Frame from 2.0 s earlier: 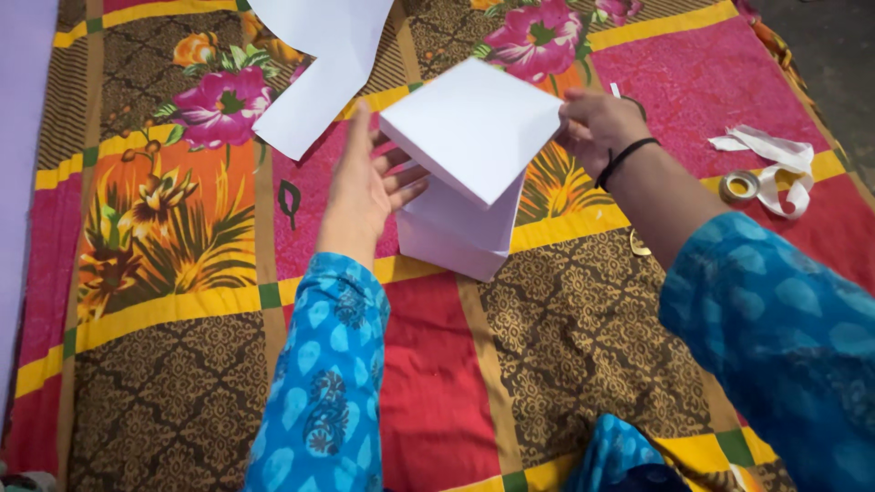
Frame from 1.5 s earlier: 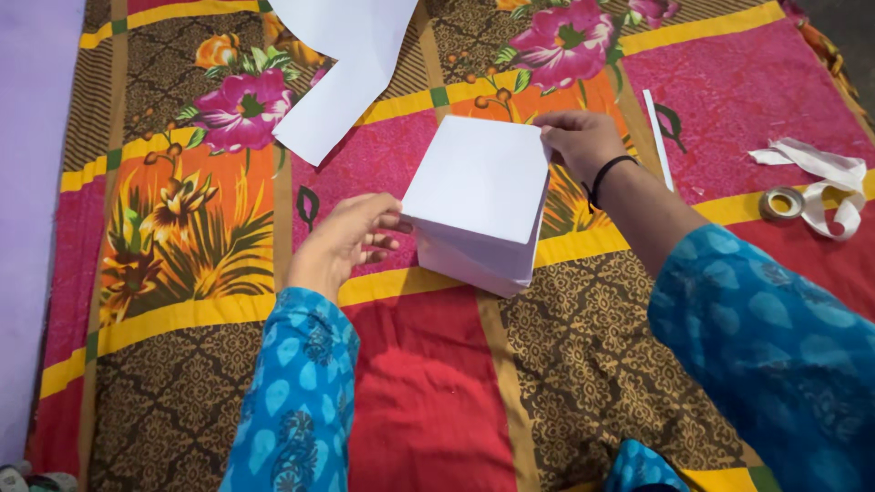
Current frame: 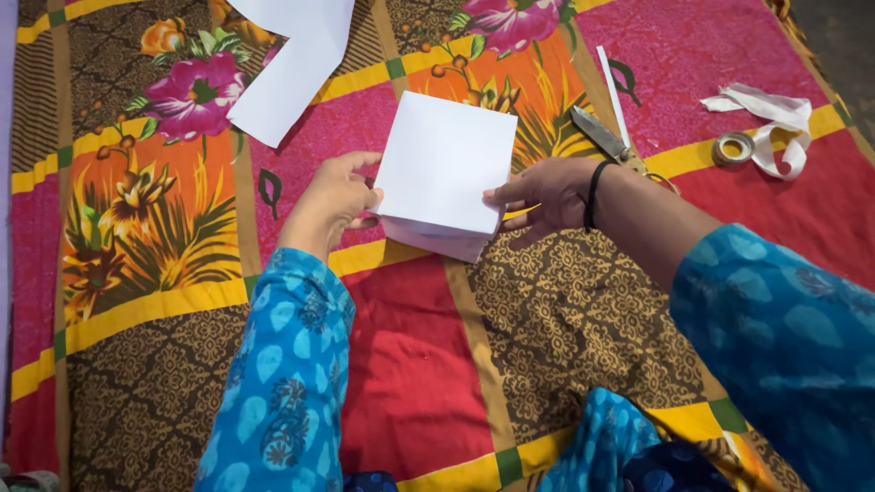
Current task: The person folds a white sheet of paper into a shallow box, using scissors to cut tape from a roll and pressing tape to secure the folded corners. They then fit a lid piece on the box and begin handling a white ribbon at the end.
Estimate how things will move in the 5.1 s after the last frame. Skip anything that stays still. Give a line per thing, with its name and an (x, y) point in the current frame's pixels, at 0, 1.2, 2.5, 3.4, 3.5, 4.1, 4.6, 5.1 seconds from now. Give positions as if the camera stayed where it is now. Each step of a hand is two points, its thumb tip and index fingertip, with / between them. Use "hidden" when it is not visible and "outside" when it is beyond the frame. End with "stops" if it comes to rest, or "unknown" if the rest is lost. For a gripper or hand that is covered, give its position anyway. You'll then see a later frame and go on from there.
white square paper lid: (444, 164) (447, 160) (445, 168) (448, 173) (448, 173) (433, 127) (431, 57) (463, 130)
white paper box: (437, 238) (441, 238) (463, 275) stops
left hand: (383, 198)/(386, 159) (394, 178)/(392, 177) (388, 178)/(392, 171) (382, 171)/(379, 180) (382, 169)/(378, 176) (342, 137)/(334, 137) (354, 70)/(359, 49) (396, 102)/(402, 85)
right hand: (488, 197)/(485, 199) (478, 225)/(480, 227) (522, 126)/(517, 118) (520, 133)/(511, 126) (520, 136)/(510, 131) (523, 90)/(519, 83) (547, 64)/(542, 47) (542, 131)/(534, 153)

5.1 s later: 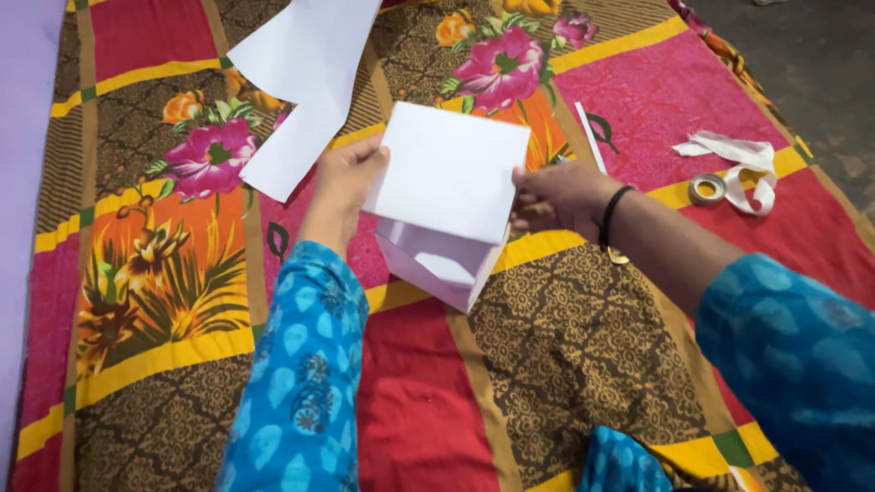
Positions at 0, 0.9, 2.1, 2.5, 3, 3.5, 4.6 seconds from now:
white square paper lid: (447, 172) (440, 226) (441, 220) (440, 217) (437, 215) (442, 205) (428, 203)
white paper box: (437, 260) (437, 260) (437, 260) (437, 260) (437, 260) (437, 260) (433, 236)
left hand: (388, 149)/(393, 135) (387, 197)/(388, 213) (384, 214)/(382, 223) (381, 211)/(381, 222) (380, 212)/(384, 217) (384, 212)/(367, 205) (346, 180)/(369, 223)
right hand: (515, 171)/(510, 191) (501, 241)/(499, 257) (476, 256)/(472, 263) (475, 259)/(474, 268) (473, 260)/(471, 287) (484, 238)/(490, 250) (516, 202)/(511, 235)

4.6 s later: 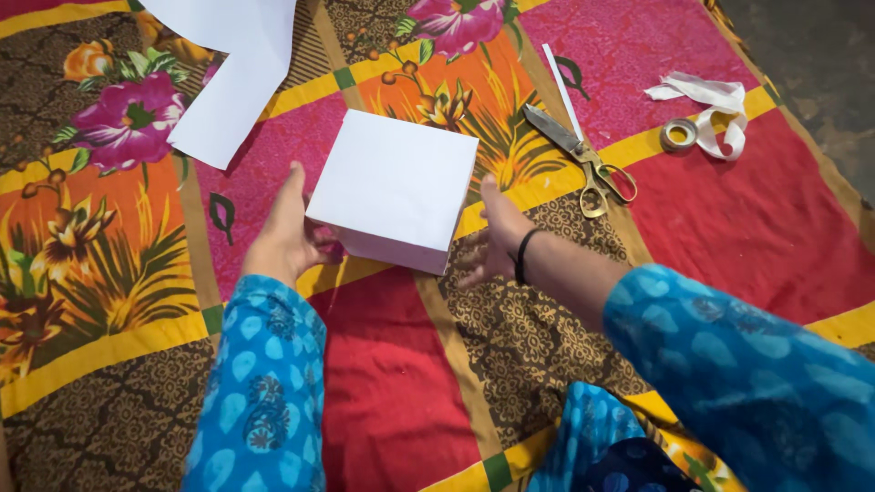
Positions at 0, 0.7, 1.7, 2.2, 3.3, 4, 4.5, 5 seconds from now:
white square paper lid: (394, 180) (393, 136) (394, 125) (401, 127) (401, 129) (393, 127) stops
white paper box: (394, 249) (403, 199) (410, 186) (417, 189) (420, 198) (398, 190) stops
left hand: (297, 158)/(330, 204) (299, 163)/(333, 210) (322, 142)/(358, 140) (327, 128)/(316, 114) (326, 132)/(318, 119) (347, 87)/(286, 49) (498, 78)/outside (602, 112)/(575, 28)
right hand: (490, 177)/(486, 210) (494, 146)/(472, 180) (464, 110)/(448, 98) (474, 91)/(455, 88) (471, 103)/(463, 92) (501, 81)/(496, 55) (555, 79)/(571, 16) (657, 100)/(688, 34)

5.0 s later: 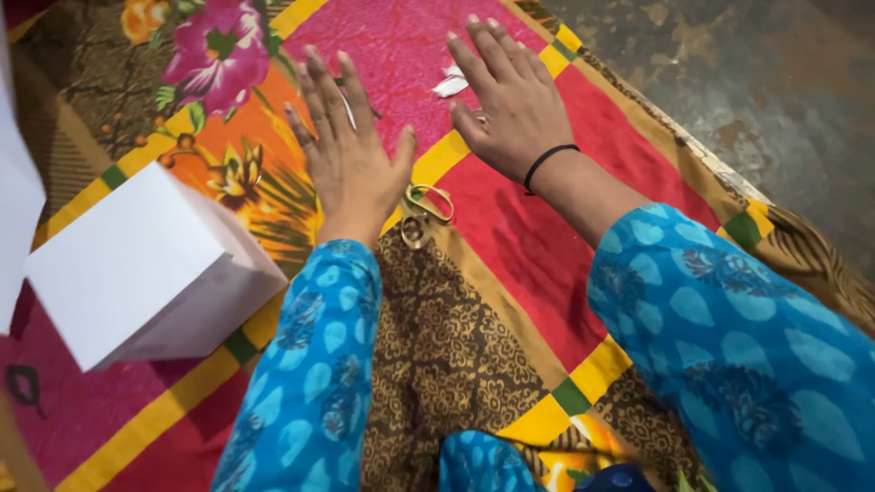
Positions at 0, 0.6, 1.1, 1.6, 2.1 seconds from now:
white ribbon: (453, 82) (496, 94) (479, 78) (375, 96) (302, 194)
left hand: (411, 133)/(338, 60) (502, 172)/(473, 100) (481, 99)/(479, 74) (348, 84)/(355, 108) (297, 222)/(297, 194)
right hand: (456, 109)/(454, 36) (523, 142)/(535, 115) (488, 91)/(489, 81) (420, 87)/(417, 84) (362, 119)/(367, 108)

